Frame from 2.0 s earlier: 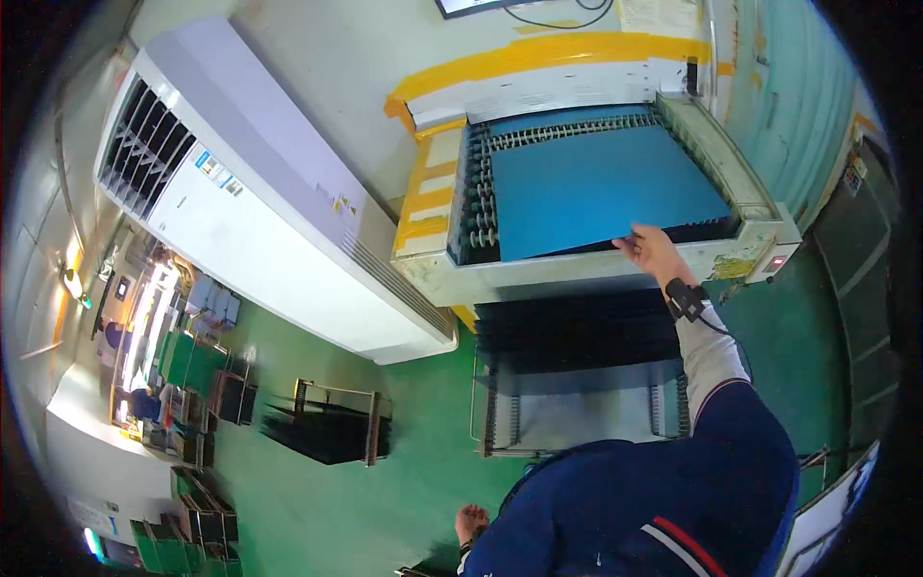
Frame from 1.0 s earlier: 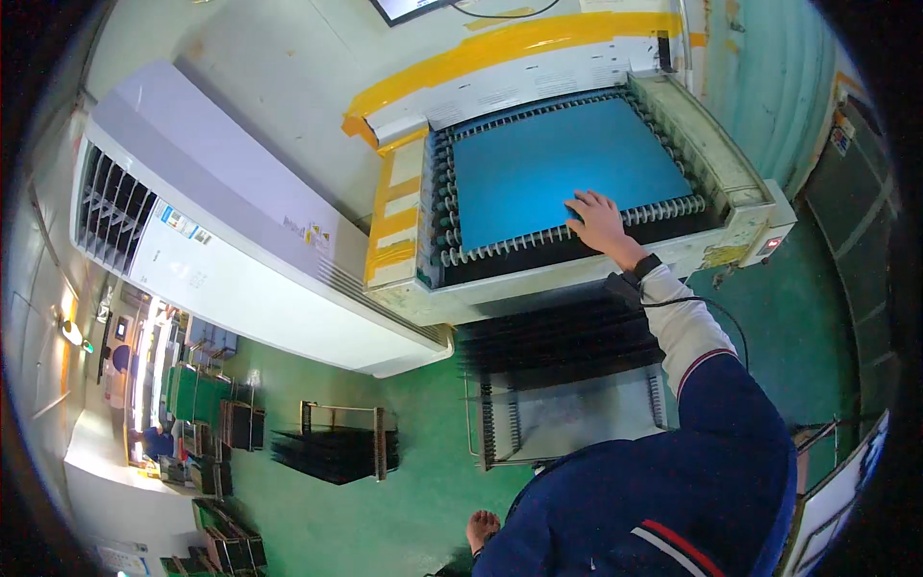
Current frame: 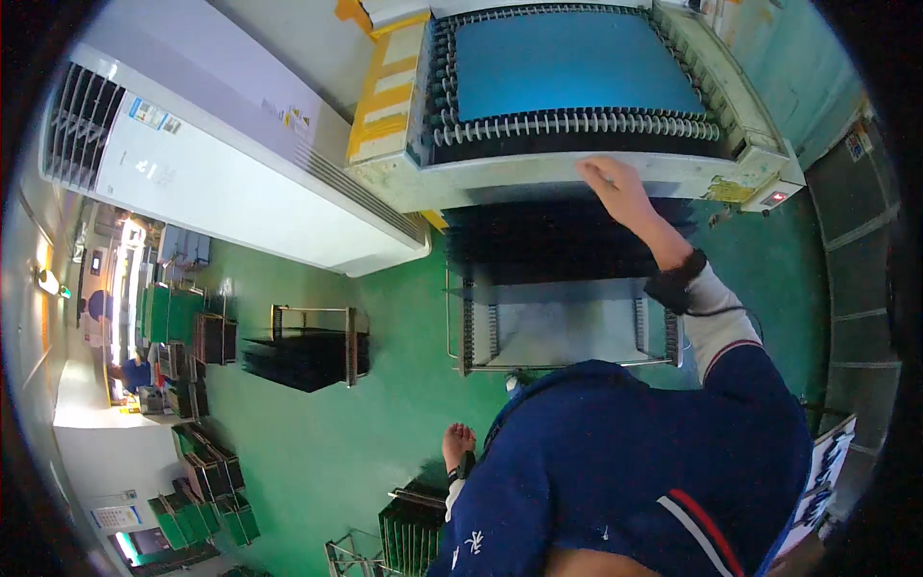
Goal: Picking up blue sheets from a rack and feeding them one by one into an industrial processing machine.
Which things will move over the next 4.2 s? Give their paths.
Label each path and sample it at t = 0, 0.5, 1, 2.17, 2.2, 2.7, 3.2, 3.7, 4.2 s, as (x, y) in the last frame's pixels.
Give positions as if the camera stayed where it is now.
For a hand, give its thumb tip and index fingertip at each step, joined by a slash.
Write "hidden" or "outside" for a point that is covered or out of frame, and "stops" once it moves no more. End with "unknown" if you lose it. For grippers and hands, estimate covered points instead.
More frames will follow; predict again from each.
right hand: (585, 175)/(584, 167) (571, 292)/(576, 283) (579, 281)/(584, 267) stops

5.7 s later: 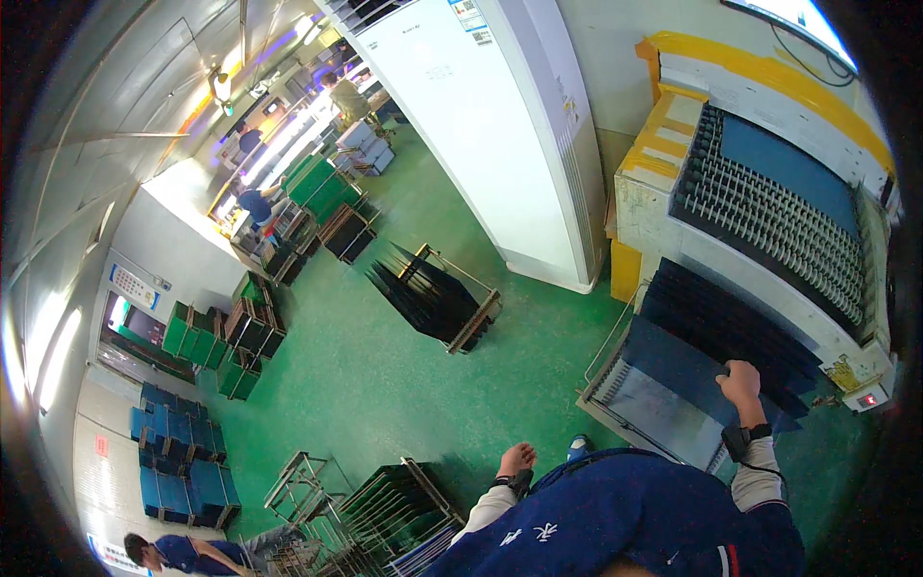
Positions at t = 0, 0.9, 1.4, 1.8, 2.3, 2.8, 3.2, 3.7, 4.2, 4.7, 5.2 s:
blue sheet: (694, 374) (694, 374) (694, 374) (695, 374) (696, 374) (694, 374) (696, 376) (705, 369) (727, 347) (790, 241) (801, 238)
left hand: (526, 443)/(525, 447) (524, 444)/(527, 447) (523, 444)/(527, 447) (525, 444)/(523, 449) (526, 444)/(525, 448) (524, 446)/(529, 445) (524, 446)/(530, 446) (529, 446)/(527, 449) (536, 440)/(538, 443) (538, 436)/(543, 434) (527, 431)/(530, 436)
right hand: (720, 381)/(728, 369) (719, 380)/(729, 368) (720, 380)/(728, 369) (719, 382)/(728, 369) (720, 382)/(728, 370) (718, 379)/(728, 374) (716, 381)/(726, 373) (733, 378)/(742, 367) (789, 346)/(800, 349) (845, 347)/(852, 325) (826, 300)/(826, 309)

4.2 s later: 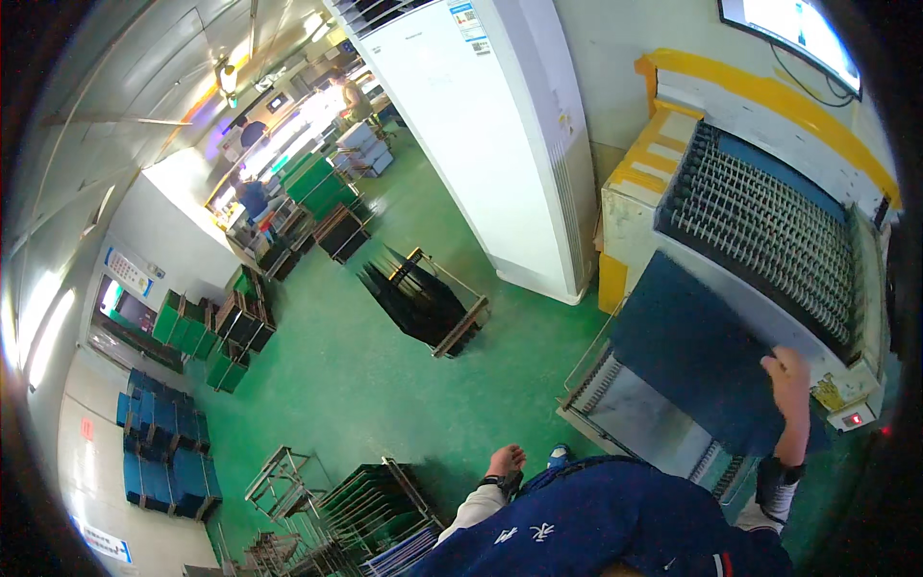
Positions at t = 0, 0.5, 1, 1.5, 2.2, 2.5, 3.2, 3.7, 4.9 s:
blue sheet: (707, 361) (779, 259) (797, 256) (795, 242) (789, 208) stops
right hand: (770, 363)/(782, 366) (830, 367)/(839, 345) (813, 320)/(812, 328) (796, 292)/(792, 292) (764, 298)/(758, 304) (713, 369)/(714, 361) (704, 387)/(711, 387) (706, 385)/(715, 378) (706, 387)/(716, 381)

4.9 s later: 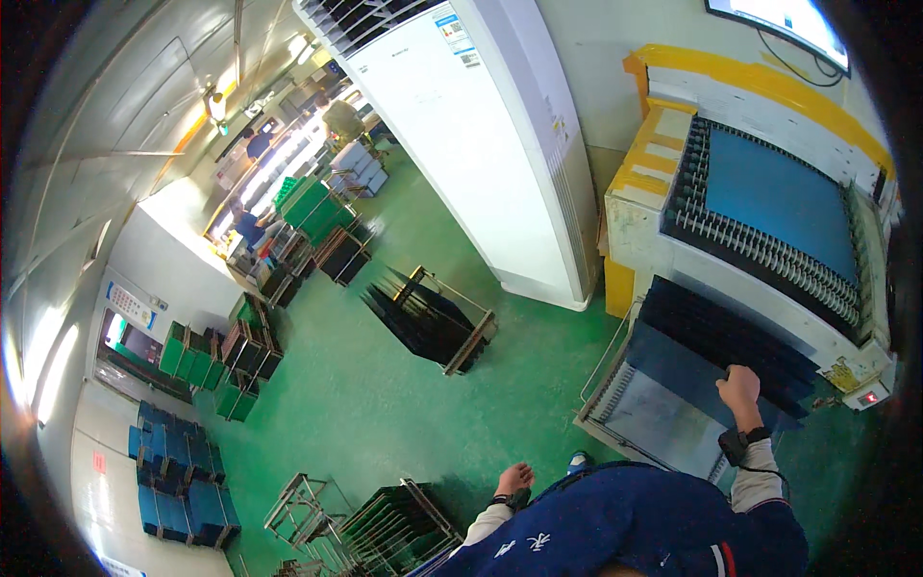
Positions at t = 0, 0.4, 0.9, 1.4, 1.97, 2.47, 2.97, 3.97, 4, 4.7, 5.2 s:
blue sheet: (698, 378) (699, 379) (699, 378) (701, 379) (701, 378) (700, 378) (701, 378) (704, 373) (702, 369) (766, 272) (792, 254)
right hand: (721, 385)/(730, 378) (721, 385)/(731, 379) (721, 384)/(730, 378) (721, 383)/(730, 379) (722, 384)/(730, 375) (722, 384)/(730, 378) (722, 384)/(731, 377) (735, 378)/(741, 367) (737, 376)/(744, 365) (817, 351)/(821, 343) (803, 340)/(800, 333)

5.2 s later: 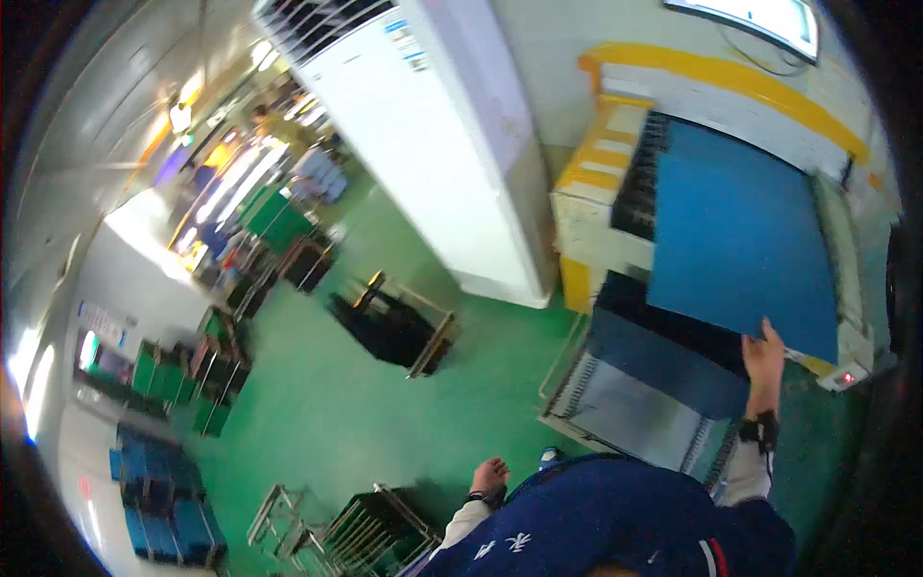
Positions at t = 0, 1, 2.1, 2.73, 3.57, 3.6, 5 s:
blue sheet: (743, 238) (742, 236) (741, 234) (725, 215) stops
right hand: (763, 321)/(759, 314) (737, 294)/(732, 299) (734, 289)/(731, 293) (710, 302)/(700, 312) (679, 370)/(684, 350) stops

